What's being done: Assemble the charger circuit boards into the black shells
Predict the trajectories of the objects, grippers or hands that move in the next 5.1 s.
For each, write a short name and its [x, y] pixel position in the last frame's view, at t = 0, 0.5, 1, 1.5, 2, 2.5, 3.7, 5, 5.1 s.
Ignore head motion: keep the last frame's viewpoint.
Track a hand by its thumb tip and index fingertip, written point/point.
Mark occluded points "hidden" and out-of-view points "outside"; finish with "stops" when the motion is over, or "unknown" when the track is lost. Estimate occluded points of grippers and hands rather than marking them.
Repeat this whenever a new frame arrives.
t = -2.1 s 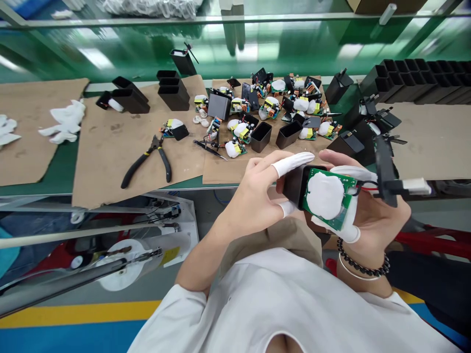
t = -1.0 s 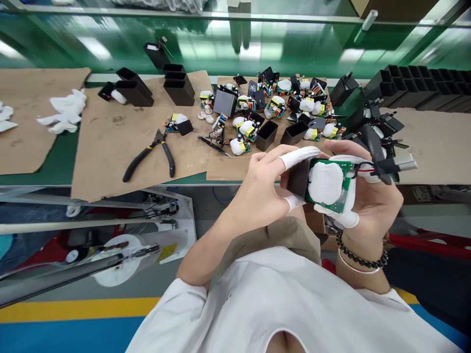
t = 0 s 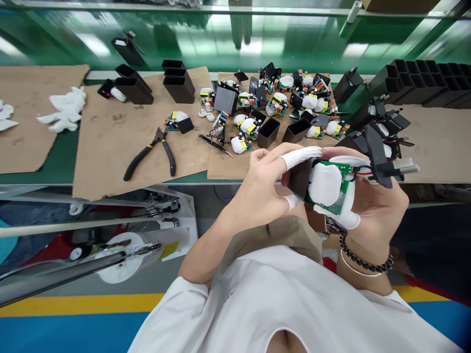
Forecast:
black charger shell: [300, 178] [300, 182] [299, 187] [290, 177] [297, 187] [295, 168] [301, 152] [303, 160] [303, 162]
green circuit board with plug cap: [329, 186] [327, 188] [328, 195] [299, 173] [302, 184] [303, 164] hidden hidden hidden
left hand: [290, 191]/[318, 156] [307, 194]/[319, 157] [290, 194]/[320, 162] [298, 201]/[299, 167] [299, 211]/[305, 177] [299, 184]/[299, 152] [257, 175]/[253, 158] [302, 150]/[310, 145] [300, 152]/[309, 143]
right hand: [311, 203]/[334, 164] [313, 202]/[332, 170] [318, 204]/[332, 178] [302, 202]/[305, 158] [318, 176]/[317, 166] [318, 162]/[314, 151] [299, 163]/[301, 152] [295, 171]/[306, 145] [296, 170]/[301, 149]

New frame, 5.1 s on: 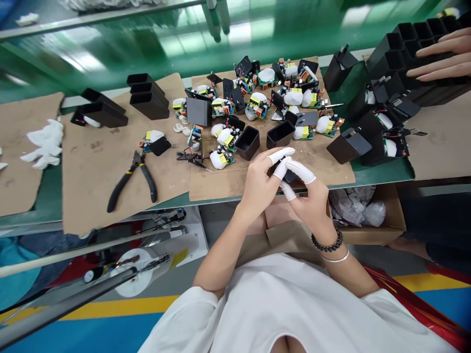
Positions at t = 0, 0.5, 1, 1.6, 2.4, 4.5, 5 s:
black charger shell: [288, 173] [286, 167] [275, 169] [250, 201] [248, 213] [190, 16] [190, 16]
green circuit board with plug cap: [449, 14] [449, 14] [449, 14] [449, 14] [449, 14] [309, 47] [306, 155]
left hand: [283, 162]/[294, 150] [232, 183]/[230, 163] [236, 184]/[239, 170] [275, 211]/[248, 172] [245, 217]/[250, 181] [246, 174]/[254, 165] [172, 147]/[172, 138]
right hand: [282, 182]/[282, 160] [281, 177]/[280, 162] [276, 175]/[276, 163] [273, 184]/[247, 188] [282, 190]/[269, 186] [297, 52]/[294, 47] [314, 136]/[283, 144]

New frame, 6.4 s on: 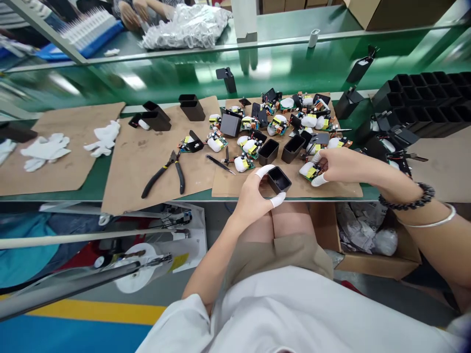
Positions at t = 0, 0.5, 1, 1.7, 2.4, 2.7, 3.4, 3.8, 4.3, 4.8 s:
black charger shell: [278, 180] [279, 181] [277, 189] [277, 218] [275, 217] [274, 218] [277, 219] [289, 230] [288, 195] [288, 184]
green circuit board with plug cap: [311, 171] [312, 174] [317, 190] [306, 225] [299, 222] [291, 225] [287, 228] [290, 223] [294, 189] hidden
left hand: [280, 192]/[275, 166] [282, 195]/[277, 167] [284, 206]/[275, 172] [279, 231]/[283, 196] [275, 230]/[282, 195] [273, 228]/[285, 196] [278, 229]/[285, 203] [290, 270]/[297, 224] [293, 205]/[285, 178] [281, 196]/[277, 173]
right hand: [316, 181]/[315, 171] [318, 183]/[315, 172] [321, 193]/[306, 188] [294, 244]/[288, 210] [290, 241]/[280, 203] [287, 240]/[281, 209] [288, 238]/[273, 205] [307, 211]/[294, 189] [303, 191]/[296, 185] [285, 191]/[287, 178]

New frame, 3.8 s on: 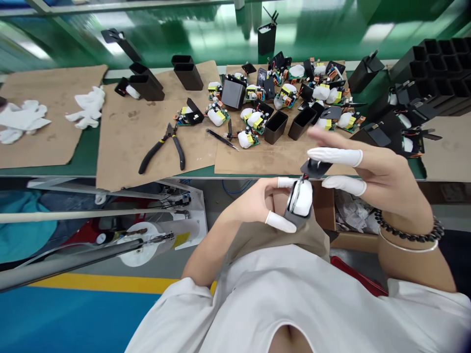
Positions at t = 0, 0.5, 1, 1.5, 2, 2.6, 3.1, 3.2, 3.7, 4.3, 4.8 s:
black charger shell: [298, 205] [294, 171] [292, 159] [292, 149] [296, 155] [293, 153] [288, 151] [288, 154] [293, 169] [291, 193] [289, 204]
green circuit board with plug cap: [302, 197] [303, 165] hidden hidden hidden hidden hidden hidden hidden [298, 194] [291, 202]
left hand: [301, 240]/[306, 199] [300, 182]/[295, 154] [287, 175]/[284, 150] [264, 171]/[261, 154] [296, 172]/[288, 146] [284, 174]/[276, 141] [262, 172]/[256, 152] [278, 176]/[268, 150] [300, 184]/[294, 155] [301, 210]/[306, 175] [298, 223]/[302, 186]
right hand: [322, 183]/[315, 155] [316, 165]/[309, 159] [293, 168]/[296, 155] [295, 162]/[298, 153] [302, 167]/[301, 146] [292, 165]/[293, 156] [289, 164]/[290, 153] [287, 167]/[287, 155] [303, 180]/[309, 140] [300, 179]/[297, 161] [305, 189]/[287, 177]

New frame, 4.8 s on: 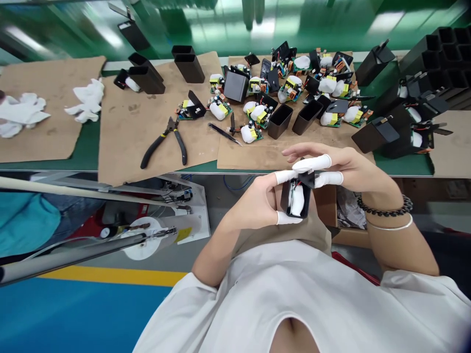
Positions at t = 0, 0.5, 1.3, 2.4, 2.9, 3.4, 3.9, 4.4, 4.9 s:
black charger shell: [294, 199] [287, 179] [288, 168] outside outside outside stops
green circuit board with plug cap: [297, 197] [287, 177] hidden hidden hidden hidden hidden hidden hidden
black charger shell: [308, 117] [308, 117] [308, 117] [308, 117] [308, 117] [303, 144] [295, 156] [294, 150] [301, 155]
green circuit board with plug cap: [330, 119] [330, 119] [330, 119] [330, 119] [330, 119] [334, 117] [331, 118] [344, 126] [373, 143]
left hand: [302, 218]/[307, 181] [305, 206]/[289, 162] [302, 174]/[284, 142] [256, 150]/[255, 135] [284, 142]/[284, 124] [304, 139]/[303, 121] [297, 165]/[294, 134] [295, 168]/[292, 137] [310, 173]/[299, 134]
right hand: [312, 184]/[292, 172] [297, 156]/[290, 140] [302, 165]/[301, 168] outside outside [344, 132]/[345, 128] [345, 122]/[338, 115] unknown

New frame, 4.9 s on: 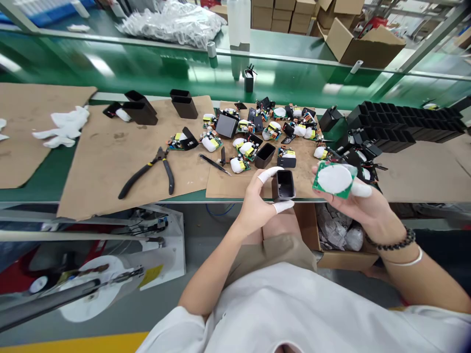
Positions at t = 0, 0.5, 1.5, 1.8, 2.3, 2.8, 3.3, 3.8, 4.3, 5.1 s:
black charger shell: [283, 185] [287, 210] [291, 215] [290, 215] [290, 216] [290, 217] [291, 218] [291, 220] [287, 217] [284, 187]
green circuit board with plug cap: [335, 179] [315, 215] [319, 221] [318, 222] [315, 219] [316, 218] [318, 220] [317, 222] [307, 217] [293, 184]
left hand: [292, 201]/[281, 168] [296, 219]/[299, 186] [304, 224]/[304, 192] [305, 225]/[303, 191] [302, 222]/[303, 192] [304, 223]/[304, 194] [305, 226]/[306, 196] [304, 225]/[309, 196] [301, 221]/[297, 193] [286, 196]/[284, 172]
right hand: [341, 180]/[319, 166] [309, 234]/[339, 193] [316, 239]/[345, 200] [326, 227]/[345, 200] [320, 242]/[344, 202] [319, 239]/[329, 202] [322, 244]/[331, 204] [319, 243]/[332, 206] [303, 235]/[331, 189] [302, 188]/[300, 171]

